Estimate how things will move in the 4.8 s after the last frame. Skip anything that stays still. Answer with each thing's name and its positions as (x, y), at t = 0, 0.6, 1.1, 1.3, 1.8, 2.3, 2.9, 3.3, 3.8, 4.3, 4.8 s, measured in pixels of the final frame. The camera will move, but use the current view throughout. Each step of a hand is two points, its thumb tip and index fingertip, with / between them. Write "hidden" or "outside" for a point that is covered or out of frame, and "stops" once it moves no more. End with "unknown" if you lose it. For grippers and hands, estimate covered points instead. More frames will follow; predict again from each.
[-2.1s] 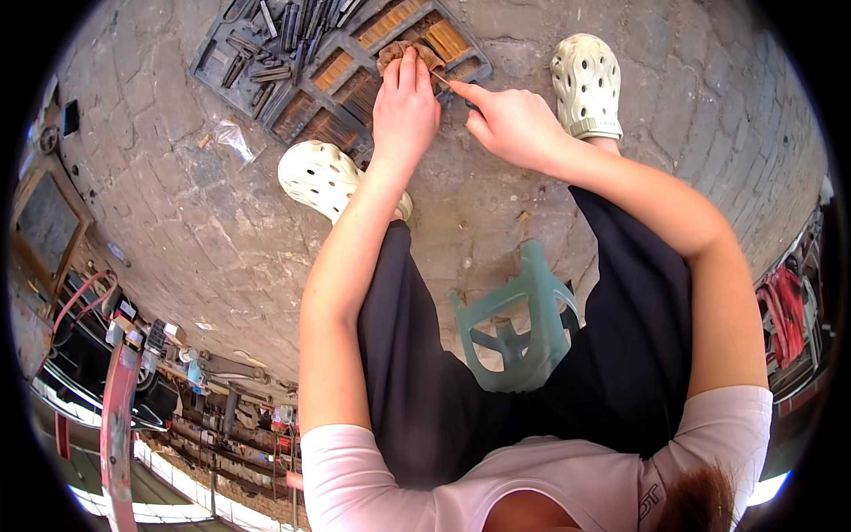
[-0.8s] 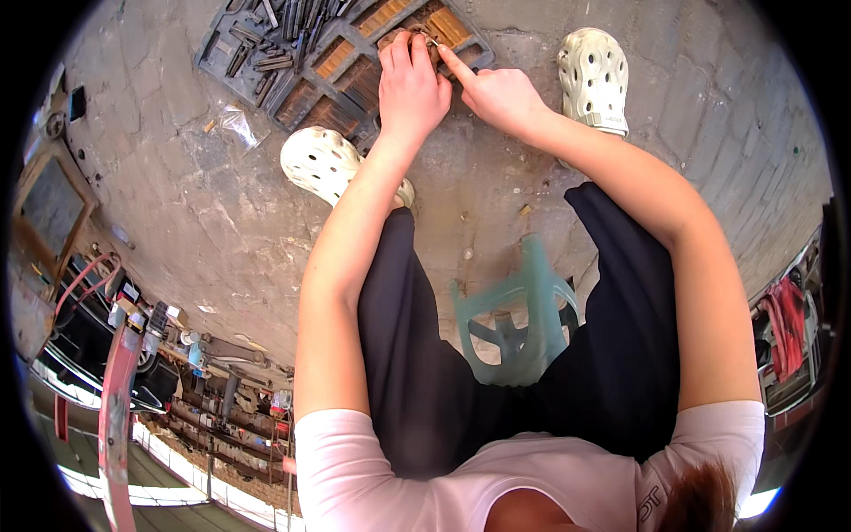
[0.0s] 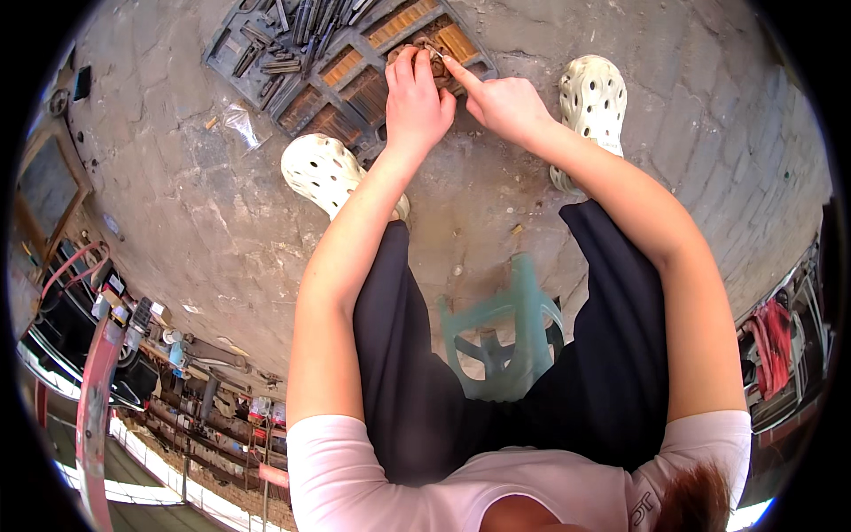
brown cleaning rag: (425, 56) (425, 58) (428, 56) (427, 58) (432, 57) (429, 59) (433, 56) (434, 60) (426, 54) (419, 48) (408, 52)
screwdriver with dark green handle: (453, 66) (459, 69) (454, 67) (457, 68) (460, 70) (463, 73) (460, 69) (465, 77) (451, 64) (443, 52) (497, 51)
left hand: (444, 91)/(428, 53) (437, 93)/(428, 59) (439, 91)/(430, 58) (439, 94)/(430, 62) (442, 92)/(435, 60) (439, 91)/(434, 59) (442, 93)/(436, 61) (441, 95)/(437, 65) (438, 90)/(432, 59) (441, 86)/(429, 56) (399, 47)/(394, 55)
right hand: (475, 101)/(448, 59) (481, 107)/(455, 64) (475, 104)/(445, 61) (484, 103)/(450, 63) (496, 102)/(455, 64) (491, 107)/(456, 68) (492, 101)/(451, 62) (504, 110)/(461, 72) (487, 102)/(447, 60) (467, 81)/(436, 49) (510, 55)/(499, 45)

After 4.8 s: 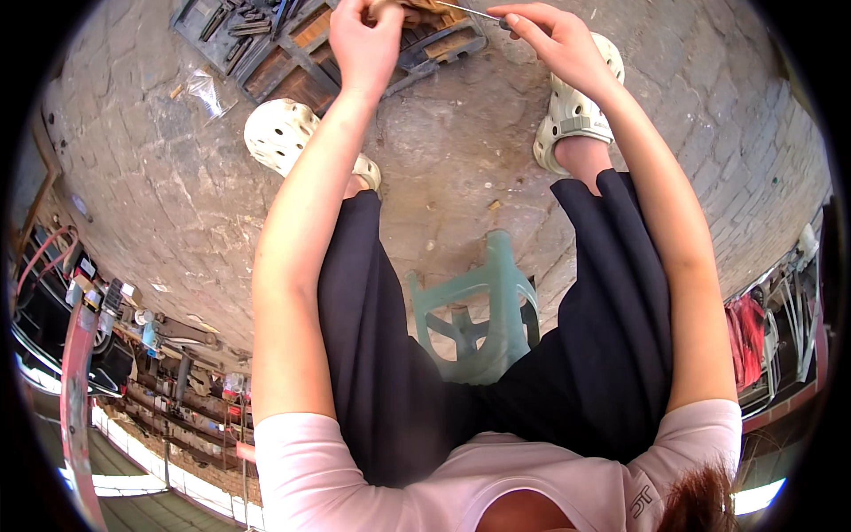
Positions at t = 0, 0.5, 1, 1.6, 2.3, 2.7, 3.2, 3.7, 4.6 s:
brown cleaning rag: (394, 12) (394, 20) (374, 20) (403, 20) (347, 33) (405, 19) (358, 47) (354, 25) (356, 44)
screwdriver with dark green handle: (492, 17) (493, 18) (475, 14) (458, 23) (441, 50) (436, 50) (449, 61) (517, 44) (534, 54)
left hand: (384, 6)/(378, 14) (401, 22)/(400, 16) (379, 21)/(371, 1) (408, 31)/(401, 19) (411, 34)/(407, 13) (411, 29)/(411, 12) (416, 45)/(422, 21) (349, 27)/(343, 9) (368, 47)/(351, 36)
right hand: (507, 22)/(495, 11) (501, 21)/(501, 10) (481, 17)/(484, 1) (472, 46)/(459, 23) (442, 67)/(459, 54) (435, 60)/(451, 63) (446, 69)/(462, 83) (516, 61)/(529, 62) (537, 69)/(553, 65)

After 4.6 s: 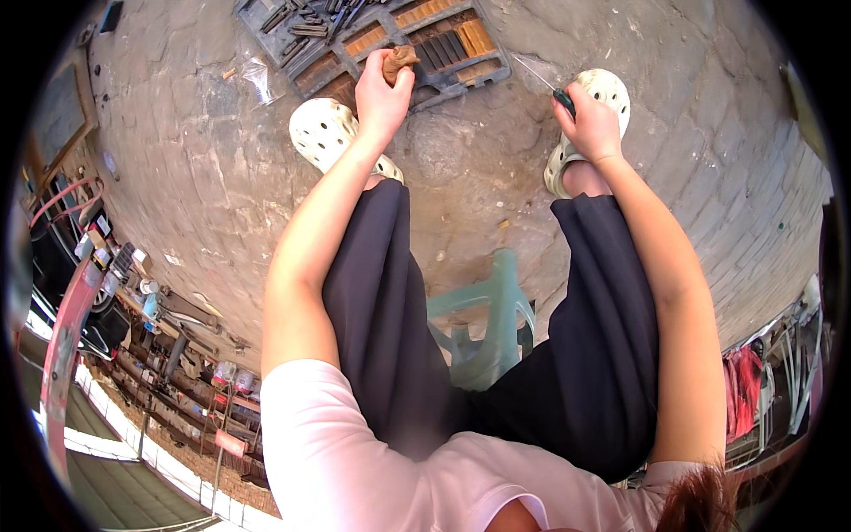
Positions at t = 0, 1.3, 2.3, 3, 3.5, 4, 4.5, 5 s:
brown cleaning rag: (398, 61) (439, 60) (443, 60) (433, 48) (454, 56) stops
screwdriver with dark green handle: (552, 88) (474, 73) (480, 45) (511, 30) (473, 28) (471, 28) (456, 35) (444, 42)
left hand: (408, 65)/(394, 54) (439, 65)/(437, 51) (442, 61)/(444, 48) (433, 53)/(433, 41) (454, 55)/(449, 50) (446, 64)/(448, 56) (444, 61)/(452, 57) (450, 57)/(446, 50)
right hand: (553, 102)/(567, 99) (490, 83)/(479, 70) (480, 45)/(488, 40) (505, 33)/(513, 30) (468, 25)/(479, 23) (466, 29)/(479, 26) (456, 12)/(475, 13) (429, 45)/(451, 36)

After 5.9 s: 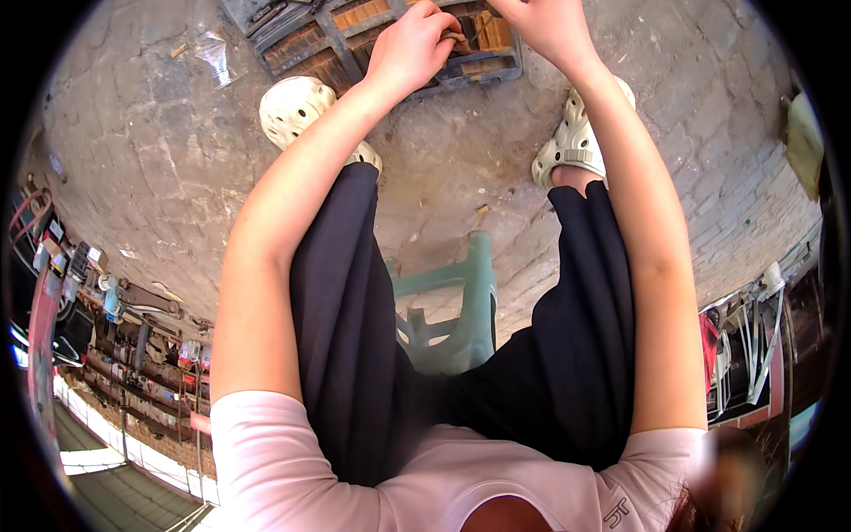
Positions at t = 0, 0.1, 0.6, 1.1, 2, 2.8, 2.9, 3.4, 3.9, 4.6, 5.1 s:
brown cleaning rag: (456, 39) (458, 39) (455, 50) (458, 46) (464, 49) (467, 37) (470, 36) (473, 41) (476, 42) (465, 38) (404, 19)
screwdriver with dark green handle: (487, 14) (491, 13) (493, 22) (503, 21) (519, 21) (515, 15) (506, 16) (516, 20) (510, 84) (525, 70) (563, 61)
left hand: (452, 37)/(452, 30) (451, 39)/(453, 31) (446, 50)/(454, 42) (444, 48)/(454, 33) (455, 51)/(458, 37) (444, 34)/(439, 13) (450, 33)/(448, 10) (457, 53)/(463, 42) (463, 50)/(467, 41) (457, 52)/(469, 41) (413, 26)/(410, 15)
right hand: outside (490, 1)/(505, 7) (487, 6)/(504, 12) outside outside/(529, 11) (506, 6)/(521, 13) (491, 14)/(508, 15) outside/(522, 3) (505, 87)/(520, 85) (534, 59)/(535, 71) (587, 56)/(579, 61)

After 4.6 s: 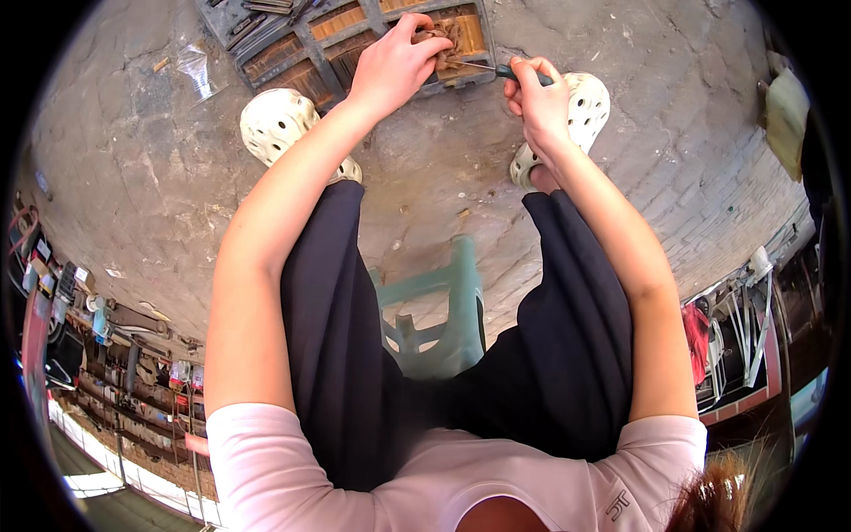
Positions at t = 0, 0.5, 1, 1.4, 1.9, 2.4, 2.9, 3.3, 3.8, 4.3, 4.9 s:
brown cleaning rag: (440, 43) (380, 26) (371, 53) (363, 52) (368, 50) (373, 55) (367, 53) (369, 54) (348, 53) (324, 54) (330, 66)
screwdriver with dark green handle: (500, 70) (538, 60) (554, 78) (563, 85) (560, 85) (559, 83) (563, 84) stops
left hand: (433, 57)/(444, 45) (388, 33)/(385, 21) (448, 57)/(451, 45) (421, 60)/(430, 53) (425, 61)/(431, 53) (429, 68)/(439, 57) (414, 71)/(427, 56) (417, 71)/(427, 58) (405, 72)/(405, 67) (315, 48)/(320, 39) (388, 71)/(389, 62)
right hand: (509, 60)/(510, 71) (561, 53)/(553, 59) (571, 70)/(569, 77) (579, 80)/(575, 85) (571, 79)/(570, 84) (567, 78)/(568, 84) (570, 79)/(570, 82) (569, 79)/(569, 84) (567, 79)/(567, 84) (570, 79)/(570, 82) (572, 74)/(572, 77)

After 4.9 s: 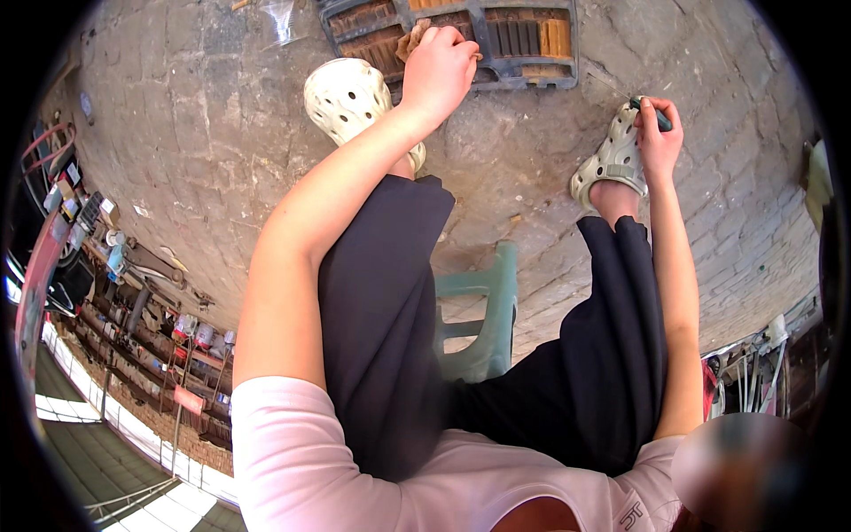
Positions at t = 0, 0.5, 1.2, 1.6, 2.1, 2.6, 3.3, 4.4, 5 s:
brown cleaning rag: (415, 40) (449, 67) (410, 42) (412, 44) (415, 47) (420, 48) (458, 66) stops
screwdriver with dark green handle: (636, 102) (633, 101) (634, 102) (634, 103) (544, 52) (476, 35) (495, 43) (483, 39) (503, 41)
left hand: (471, 57)/(473, 49) (442, 64)/(451, 60) (448, 70)/(464, 64) (457, 63)/(459, 58) (457, 72)/(457, 56) (459, 74)/(459, 58) (448, 67)/(454, 57) stops
right hand: (643, 98)/(642, 102) (641, 99)/(640, 103) (640, 100)/(639, 103) (641, 99)/(640, 103) (539, 38)/(551, 44) (465, 31)/(479, 30) (497, 19)/(507, 27) (475, 26)/(486, 33) (492, 34)/(501, 44)

